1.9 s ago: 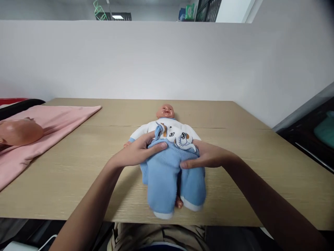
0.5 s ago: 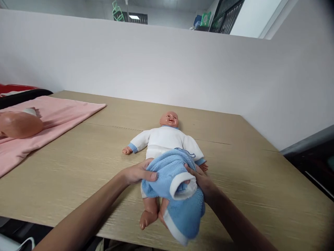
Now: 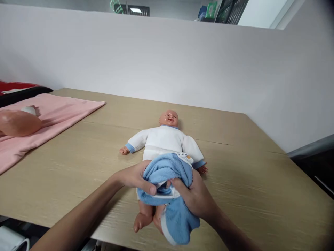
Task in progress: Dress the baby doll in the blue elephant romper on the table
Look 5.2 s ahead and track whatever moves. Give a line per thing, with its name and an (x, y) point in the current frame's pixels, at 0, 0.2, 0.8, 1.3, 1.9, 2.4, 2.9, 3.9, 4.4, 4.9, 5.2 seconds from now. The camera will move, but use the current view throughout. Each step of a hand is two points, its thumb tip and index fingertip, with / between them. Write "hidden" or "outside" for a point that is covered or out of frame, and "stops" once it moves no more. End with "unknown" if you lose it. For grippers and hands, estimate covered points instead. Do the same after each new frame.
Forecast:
blue elephant romper: (170, 185) (170, 187) (145, 219) (148, 225) (144, 221) (150, 216) (154, 212) (160, 203) (159, 203) (165, 207) (165, 201)
left hand: (155, 196)/(167, 186) (165, 179)/(165, 173) (134, 224)/(133, 177) (133, 219)/(139, 198) (135, 216)/(137, 188) (135, 204)/(143, 190) (135, 202)/(144, 188) (137, 172)/(138, 171) (166, 184)/(161, 175) (159, 194)/(162, 188) (159, 197)/(156, 190)
right hand: (170, 176)/(168, 176) (170, 173)/(167, 176) (143, 243)/(144, 211) (156, 220)/(154, 205) (154, 224)/(150, 202) (156, 210)/(149, 189) (155, 204)/(152, 197) (170, 195)/(167, 185) (166, 188)/(165, 183) (179, 207)/(173, 203) (187, 192)/(174, 183)

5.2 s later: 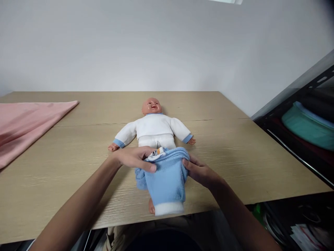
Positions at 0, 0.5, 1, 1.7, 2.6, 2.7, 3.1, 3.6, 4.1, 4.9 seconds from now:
blue elephant romper: (164, 176) (166, 170) (174, 178) (174, 180) (168, 168) (164, 168) (162, 159) (158, 154) (160, 151) (161, 150)
left hand: (158, 173)/(155, 170) (164, 164)/(163, 166) (168, 176)/(169, 169) (168, 178)/(173, 165) (163, 176)/(157, 160) (153, 173)/(152, 160) (142, 148)/(143, 146) (146, 137)/(143, 136) (146, 134)/(146, 136) (140, 127)/(142, 133)
right hand: (180, 162)/(169, 160) (180, 177)/(173, 176) (180, 181)/(182, 172) (177, 188)/(179, 174) (188, 164)/(185, 161) (187, 157)/(186, 157) (176, 146)/(175, 143) (171, 137)/(172, 138) (170, 128)/(172, 131) (177, 126)/(180, 129)

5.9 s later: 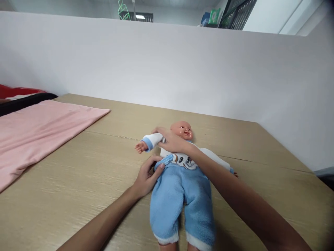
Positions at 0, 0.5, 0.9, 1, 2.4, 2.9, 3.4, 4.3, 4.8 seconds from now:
blue elephant romper: (182, 194) (176, 192) (173, 189) (173, 189) (174, 190) (181, 194) stops
left hand: (163, 164)/(164, 165) (151, 152)/(151, 153) (154, 144)/(151, 143) (155, 144)/(152, 143) (164, 144)/(161, 141) unknown
right hand: (159, 143)/(151, 138) (167, 147)/(157, 143) (164, 143)/(161, 142) (161, 148)/(167, 149) (165, 142)/(166, 139) (168, 145)/(170, 144) (169, 145)/(172, 145) (175, 145)/(178, 144) (195, 164)/(194, 167)

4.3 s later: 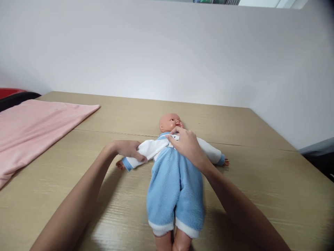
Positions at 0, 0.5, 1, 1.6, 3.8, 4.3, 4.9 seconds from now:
blue elephant romper: (175, 183) (176, 182) (176, 185) (176, 186) (190, 181) (189, 181) (188, 185)
baby doll in white top: (175, 159) (176, 159) (175, 162) (176, 162) (182, 160) stops
left hand: (147, 162)/(141, 158) (148, 159)/(149, 150) (197, 160)/(194, 154) (203, 158)/(202, 157) (189, 134)/(191, 134) (186, 134)/(188, 133) (184, 136)/(189, 137)
right hand: (168, 135)/(171, 135) (187, 152)/(187, 156) (199, 157)/(195, 155) (217, 157)/(224, 147) unknown

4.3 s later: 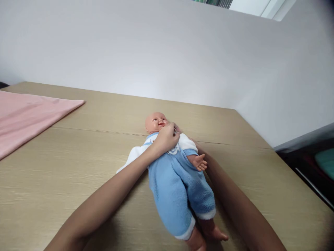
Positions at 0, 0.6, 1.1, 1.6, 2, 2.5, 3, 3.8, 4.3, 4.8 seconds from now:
blue elephant romper: (178, 180) (178, 184) (176, 184) (178, 182) (181, 182) (181, 182) (181, 182) (176, 178) (176, 187) (195, 202)
baby doll in white top: (171, 159) (170, 160) (169, 160) (172, 158) (173, 158) (173, 158) (175, 158) (173, 156) (175, 162) (189, 174)
left hand: (176, 133)/(179, 132) (174, 135)/(180, 136) (179, 135)/(178, 136) (182, 134)/(181, 134) (160, 153)/(159, 144) (153, 172)/(156, 168) (158, 169)/(158, 164) (156, 172)/(157, 168) (163, 171)/(168, 182) (202, 175)/(195, 162)

